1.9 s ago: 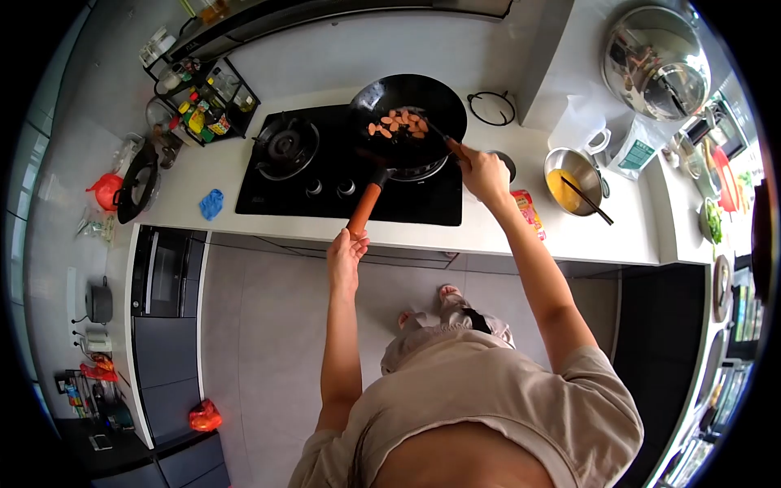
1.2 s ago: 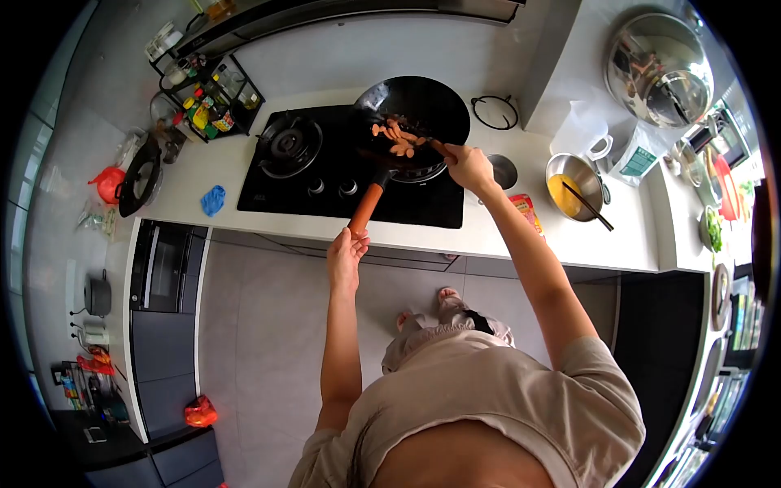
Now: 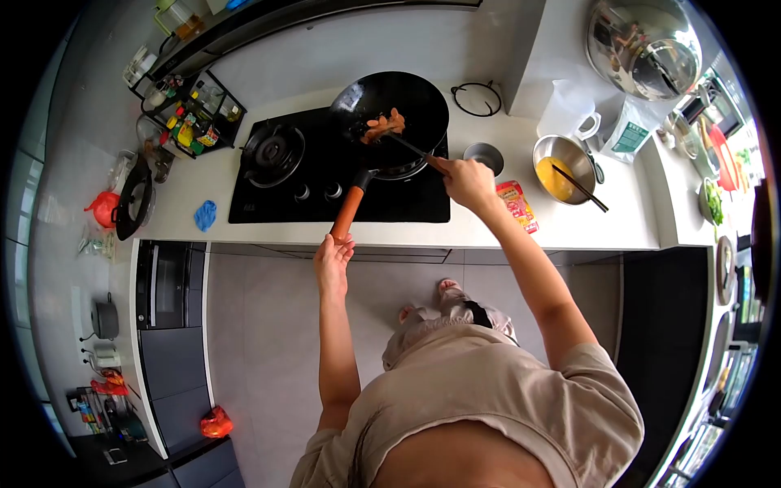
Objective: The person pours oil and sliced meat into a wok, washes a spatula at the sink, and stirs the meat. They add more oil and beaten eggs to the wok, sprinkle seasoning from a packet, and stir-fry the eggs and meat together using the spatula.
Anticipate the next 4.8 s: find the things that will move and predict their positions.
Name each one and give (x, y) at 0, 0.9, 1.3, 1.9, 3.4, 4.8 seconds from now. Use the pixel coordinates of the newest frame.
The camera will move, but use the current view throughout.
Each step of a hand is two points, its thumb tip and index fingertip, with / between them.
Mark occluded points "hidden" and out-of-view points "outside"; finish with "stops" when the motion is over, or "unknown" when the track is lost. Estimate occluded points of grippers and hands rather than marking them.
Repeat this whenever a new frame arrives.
metal spatula with wooden handle: (419, 151) (431, 144) (409, 144) (453, 155) (431, 157) (431, 157)
stainless steel mixing bowl: (564, 170) (564, 170) (564, 170) (564, 170) (559, 177) (512, 157)
pair of dark chopsticks: (580, 188) (580, 188) (580, 188) (580, 188) (575, 197) (534, 188)
left hand: (327, 234)/(342, 232) (325, 235)/(342, 233) (326, 235)/(342, 233) (327, 236)/(342, 234) (408, 218)/(415, 219) (137, 19)/(144, 24)
right hand: (454, 175)/(433, 158) (457, 172)/(451, 152) (430, 162)/(420, 149) (499, 180)/(470, 160) (589, 194)/(584, 198) (543, 180)/(542, 184)

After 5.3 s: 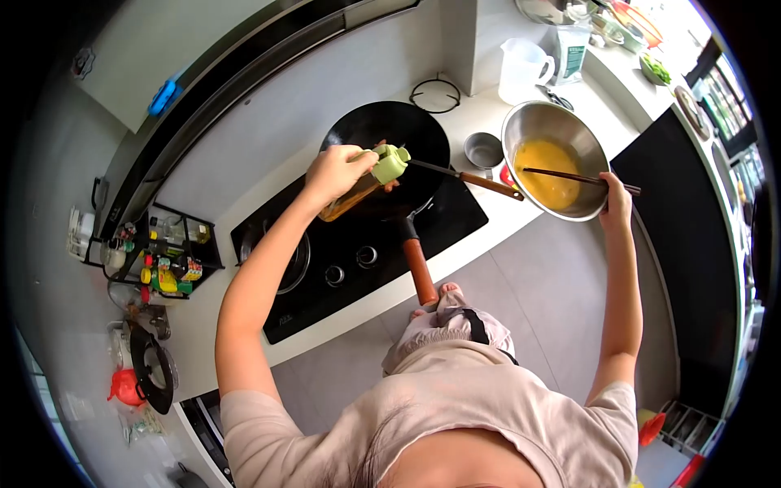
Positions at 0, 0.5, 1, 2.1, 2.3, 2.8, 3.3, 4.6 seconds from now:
stainless steel mixing bowl: (555, 161) (569, 177) (549, 161) (385, 145) (371, 138) (363, 110) (359, 115) (330, 141)
pair of dark chopsticks: (582, 179) (591, 196) (573, 178) (397, 129) (378, 124) (367, 104) (382, 129) (393, 137)
oil bottle with green lid: (362, 184) (345, 131) (336, 203) (248, 264) (228, 272) (66, 236) (87, 157) (97, 151)
left hand: (374, 157)/(366, 165) (363, 112)/(350, 120) (348, 169)/(341, 184) (220, 273)/(234, 275) (195, 284)/(211, 284) (37, 264)/(46, 249) (60, 158)/(68, 151) (287, 174)/(286, 168)
right hand: (603, 172)/(602, 177) (613, 193)/(610, 193) (596, 171)/(593, 173) (401, 107)/(405, 108) (383, 105)/(382, 99) (377, 93)/(362, 73) (396, 115)/(370, 93) (404, 135)/(398, 117)

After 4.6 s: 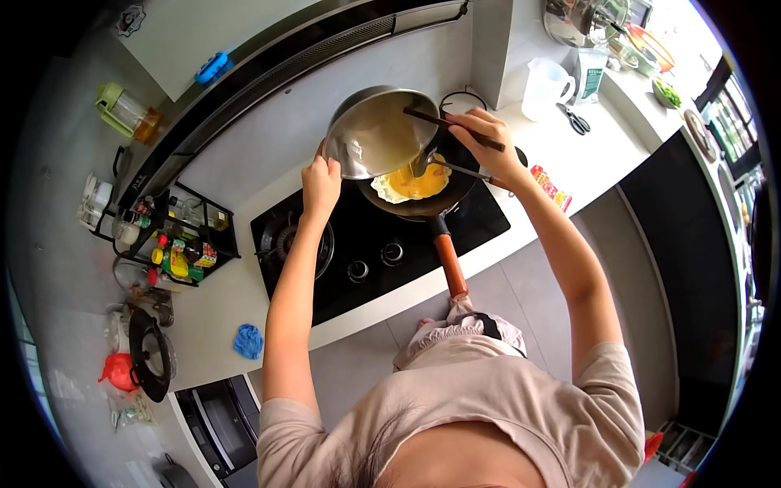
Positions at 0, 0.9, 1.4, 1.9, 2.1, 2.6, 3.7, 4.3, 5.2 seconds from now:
metal spatula with wooden handle: (476, 174) (476, 174) (476, 174) (476, 174) (476, 174) (476, 174) (476, 174) (518, 165) (456, 162)
stainless steel mixing bowl: (381, 132) (391, 131) (398, 136) (349, 140) (365, 140) (576, 127) (583, 138) stops
pair of dark chopsticks: (454, 128) (461, 176) (446, 178) (438, 203) (481, 180) (606, 147) (602, 155) stops
left hand: (332, 160)/(329, 155) (340, 170)/(326, 149) (352, 178)/(337, 158) (340, 184)/(349, 182) (357, 181)/(365, 176) (559, 149)/(558, 152) (516, 214)/(508, 210) (456, 262)/(459, 264) (454, 259)/(455, 256)
right hand: (455, 131)/(451, 115) (471, 168)/(463, 170) (440, 171)/(441, 172) (435, 208)/(436, 207) (484, 176)/(484, 177) (618, 141)/(610, 143) (559, 194)/(551, 168) (570, 184)/(545, 171) (498, 176)/(477, 164)

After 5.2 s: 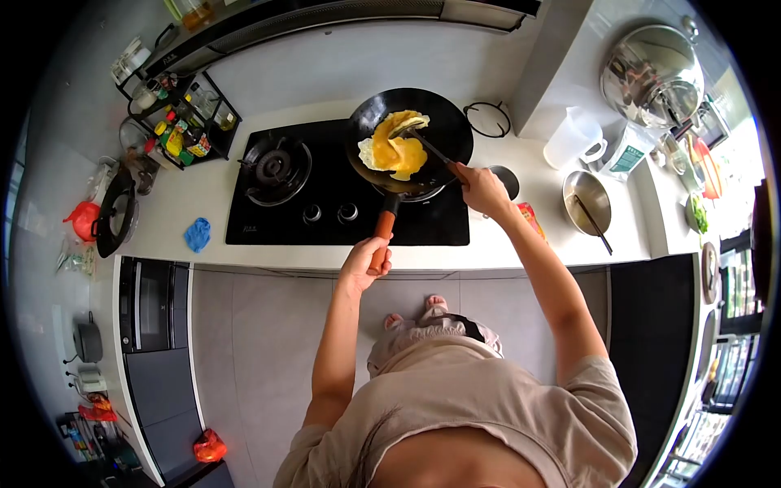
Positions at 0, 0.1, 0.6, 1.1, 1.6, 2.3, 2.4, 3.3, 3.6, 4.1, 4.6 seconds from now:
metal spatula with wooden handle: (439, 156) (439, 157) (485, 179) (430, 171) (447, 158) (447, 182) (441, 178) (475, 183) (460, 190) (478, 157) (450, 188)
left hand: (386, 240)/(391, 238) (386, 239)/(391, 238) (385, 240)/(392, 238) (386, 240)/(393, 237) (385, 238)/(392, 236) (395, 246)/(395, 240) (396, 247)/(397, 239) (359, 215)/(366, 225) (361, 220)/(367, 226) (381, 248)/(383, 238) (398, 252)/(395, 241)
right hand: (470, 186)/(456, 165) (462, 180)/(451, 166) (525, 198)/(504, 187) (460, 197)/(452, 191) (478, 190)/(465, 171) (481, 215)/(465, 198) (470, 211)/(459, 194) (513, 209)/(488, 194) (504, 216)/(490, 207) (504, 193)/(495, 187) (477, 221)/(467, 205)

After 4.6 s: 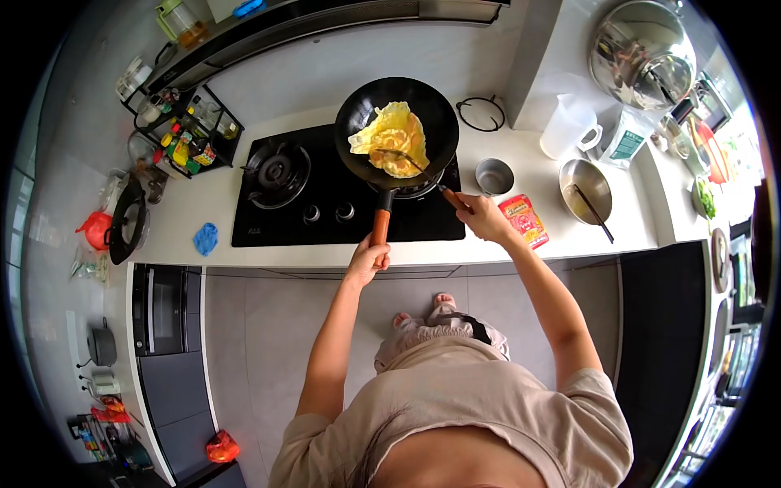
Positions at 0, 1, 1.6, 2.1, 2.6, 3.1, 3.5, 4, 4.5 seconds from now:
metal spatula with wooden handle: (434, 182) (461, 145) (464, 148) (449, 133) (428, 164) (464, 178) (421, 154) (422, 167) (417, 163)
left hand: (389, 247)/(387, 236) (374, 241)/(379, 230) (339, 225)/(352, 225) (339, 225)/(352, 226) (339, 226)/(352, 226) (340, 228)/(352, 226) stops
right hand: (462, 213)/(453, 198) (483, 179)/(477, 176) (492, 170)/(485, 168) (471, 158)/(462, 149) (464, 175)/(443, 166) (515, 194)/(491, 182) (448, 175)/(440, 167) (462, 185)/(445, 171) (449, 187)/(436, 174)

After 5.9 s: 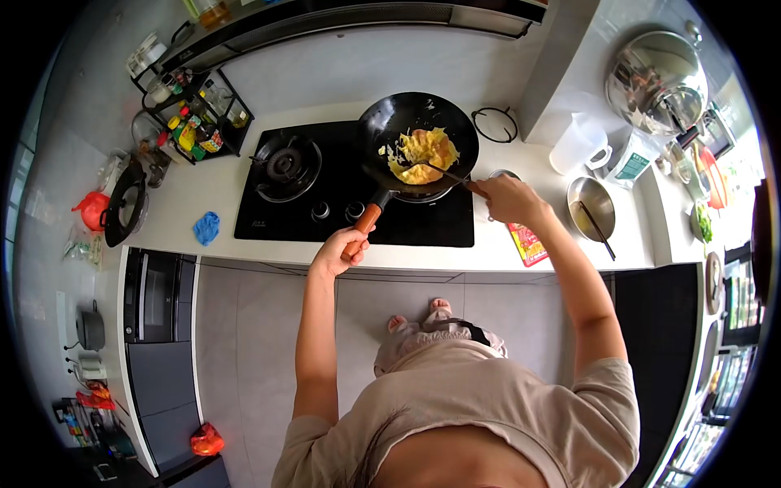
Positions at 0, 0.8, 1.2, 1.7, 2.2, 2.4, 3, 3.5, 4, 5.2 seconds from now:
metal spatula with wooden handle: (458, 178) (439, 157) (442, 155) (440, 153) (439, 155) (451, 169) (452, 162) (443, 174) stops
left hand: (364, 234)/(374, 231) (365, 235)/(374, 230) (364, 235)/(375, 230) (363, 233)/(374, 229) (364, 235)/(374, 230) (364, 234)/(375, 230) (356, 219)/(365, 226) (234, 44)/(209, 22) unknown
right hand: (496, 203)/(471, 188) (471, 185)/(466, 178) (477, 181)/(467, 176) (472, 177)/(463, 169) (472, 179)/(464, 173) (486, 184)/(478, 185) (483, 195)/(472, 175) (467, 222)/(461, 185) (454, 196)/(476, 164) (461, 216)/(465, 184)

